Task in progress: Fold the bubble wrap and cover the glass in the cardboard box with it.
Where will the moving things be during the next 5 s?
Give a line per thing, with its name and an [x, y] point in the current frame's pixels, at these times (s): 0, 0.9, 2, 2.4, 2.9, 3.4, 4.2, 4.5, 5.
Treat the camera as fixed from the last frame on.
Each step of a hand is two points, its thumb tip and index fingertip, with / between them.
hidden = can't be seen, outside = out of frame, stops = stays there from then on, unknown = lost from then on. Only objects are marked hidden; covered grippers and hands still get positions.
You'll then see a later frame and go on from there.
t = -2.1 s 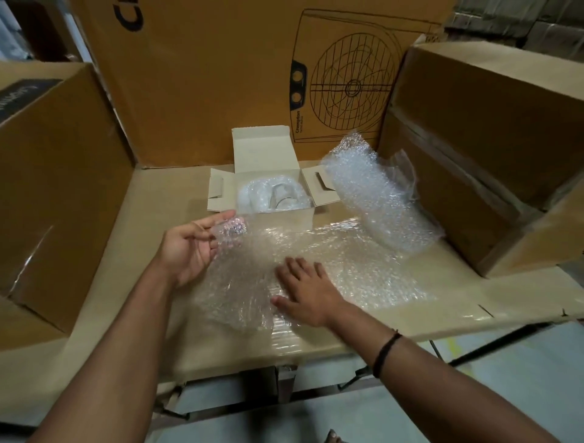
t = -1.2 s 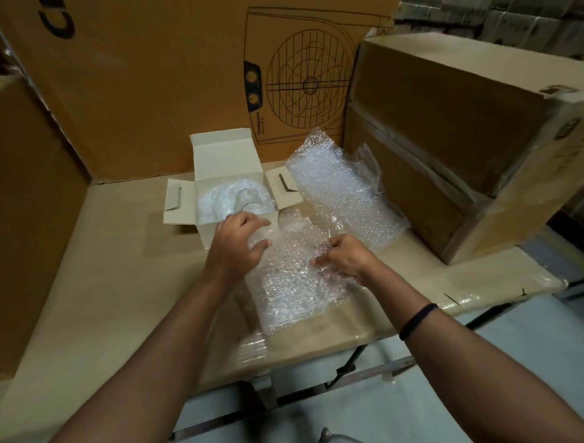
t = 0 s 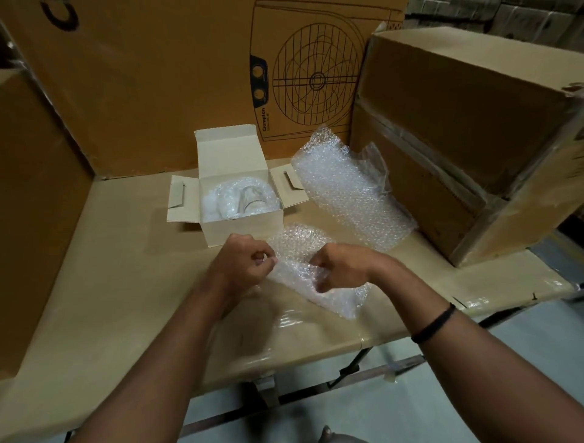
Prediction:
clear bubble wrap sheet: [308, 272] [303, 260] [302, 260] [303, 259] [291, 242] [234, 196] [219, 196] stops
left hand: [276, 258]/[275, 258] [276, 262]/[262, 240] [280, 248]/[275, 247] [293, 277]/[282, 260] [267, 252]/[261, 252] [215, 221]/[208, 200] [223, 207]/[214, 218] [234, 207]/[216, 215] [237, 211]/[214, 219]
right hand: [314, 289]/[310, 279] [327, 251]/[331, 229] [325, 247]/[326, 239] [323, 245]/[325, 239] [320, 241]/[312, 231] [253, 164]/[250, 158] [217, 176]/[205, 176] [216, 178]/[208, 172] [228, 180]/[208, 180]

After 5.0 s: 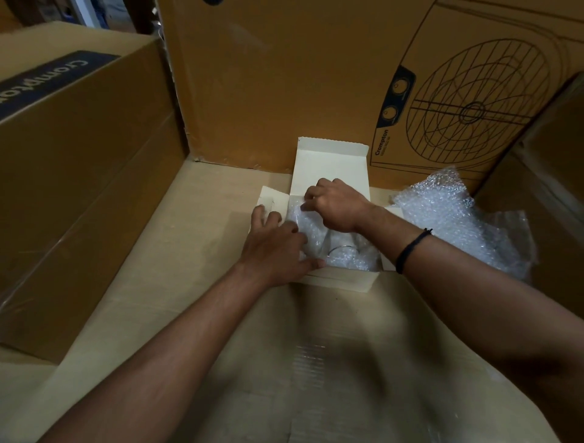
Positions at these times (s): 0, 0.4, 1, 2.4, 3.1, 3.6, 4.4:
small clear bubble wrap sheet: hidden hidden hidden hidden [475, 275] [476, 284] [398, 341]
left hand: [327, 260]/[294, 252] [331, 258]/[292, 254] [331, 262]/[297, 252] [313, 282]/[314, 265] [330, 279]/[346, 268] [333, 279]/[344, 270] [328, 362]/[357, 330]
right hand: [322, 208]/[299, 200] [316, 209]/[296, 203] [318, 213]/[290, 217] [387, 210]/[379, 194] [462, 270]/[461, 267] [486, 255]/[484, 262] [388, 373]/[373, 356]

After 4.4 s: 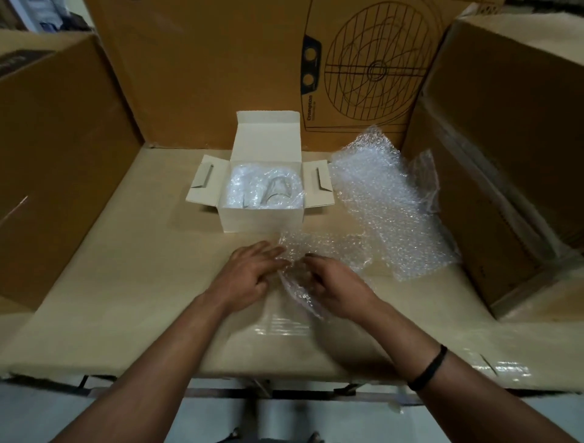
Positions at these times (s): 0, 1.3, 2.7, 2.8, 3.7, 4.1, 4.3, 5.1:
small clear bubble wrap sheet: [319, 258] [304, 254] [292, 257] [288, 256] [295, 261] [293, 261] [293, 263] [289, 204]
left hand: [263, 282]/[289, 257] [269, 247]/[258, 255] [255, 271]/[258, 267] [254, 272]/[257, 270] [263, 244]/[255, 239] [257, 263]/[261, 261] [271, 280]/[268, 251] [258, 223]/[256, 227]
right hand: [311, 283]/[300, 273] [347, 238]/[352, 242] [317, 284]/[318, 262] [322, 284]/[321, 271] [337, 256]/[336, 252] [326, 266]/[328, 256] [318, 279]/[322, 248] [322, 184]/[314, 175]

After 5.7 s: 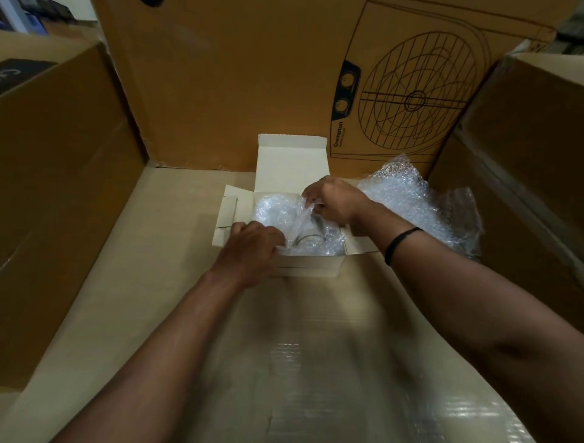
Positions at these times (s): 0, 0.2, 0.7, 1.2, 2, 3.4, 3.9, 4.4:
left hand: [276, 245]/[285, 244] [291, 244]/[292, 248] [308, 248]/[292, 239] [312, 250]/[293, 247] [322, 255]/[290, 254] [265, 232]/[258, 235] [262, 241]/[258, 231] [319, 259]/[293, 258]
right hand: [315, 210]/[307, 204] [307, 206]/[297, 203] [316, 209]/[303, 199] [316, 215]/[293, 216] [311, 218]/[292, 218] [299, 198]/[275, 189] [294, 227]/[295, 211] [332, 255]/[334, 244]

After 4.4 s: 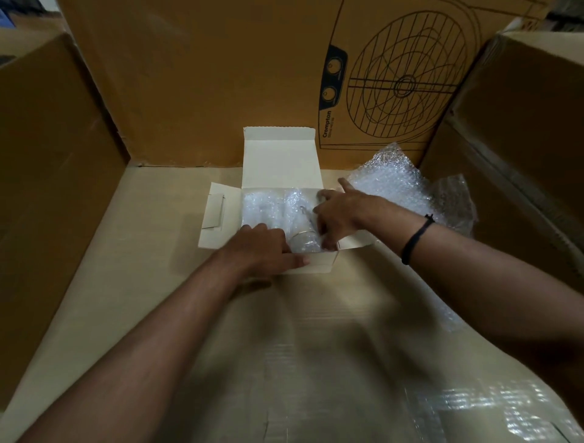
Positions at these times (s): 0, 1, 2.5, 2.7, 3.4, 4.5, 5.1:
clear bubble wrap sheet: [409, 190] [409, 190] [401, 227] [409, 231] [354, 267] [290, 312] [300, 315]
left hand: [311, 256]/[285, 256] [310, 264]/[285, 254] [320, 252]/[318, 264] [317, 252]/[315, 265] [302, 240]/[306, 253] [213, 307]/[205, 312] [201, 307]/[206, 303]
right hand: [325, 251]/[327, 239] [315, 203]/[286, 199] [420, 222]/[416, 215] [425, 200]/[431, 204] [358, 326]/[334, 313] [363, 311]/[387, 298] [399, 316]/[382, 308]

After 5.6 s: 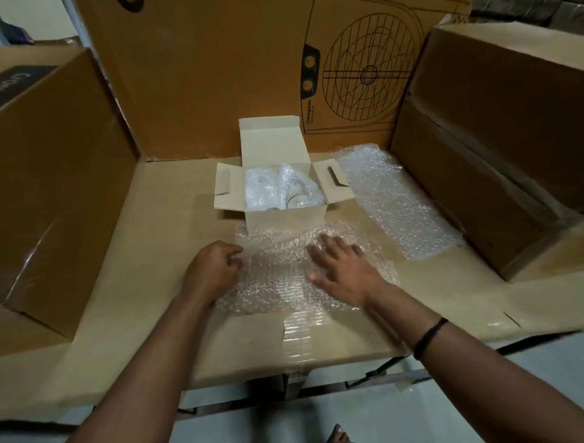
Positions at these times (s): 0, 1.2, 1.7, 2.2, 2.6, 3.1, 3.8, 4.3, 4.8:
clear bubble wrap sheet: [297, 269] [322, 265] [324, 255] [343, 257] [348, 270] [341, 268] [341, 259] [328, 245] [323, 251]
left hand: [239, 259]/[241, 249] [265, 233]/[270, 229] [255, 252]/[245, 211] [295, 237]/[299, 232] [301, 241]/[303, 243] [283, 262]/[300, 248] [310, 252]/[292, 260] [290, 241]/[279, 253] [296, 263]/[292, 254]
right hand: [307, 276]/[309, 242] [275, 309]/[281, 283] [337, 274]/[332, 270] [365, 285]/[382, 273] [418, 247]/[423, 236] [349, 286]/[349, 254] [375, 261]/[375, 262] [362, 240]/[367, 216] [352, 252]/[347, 246]

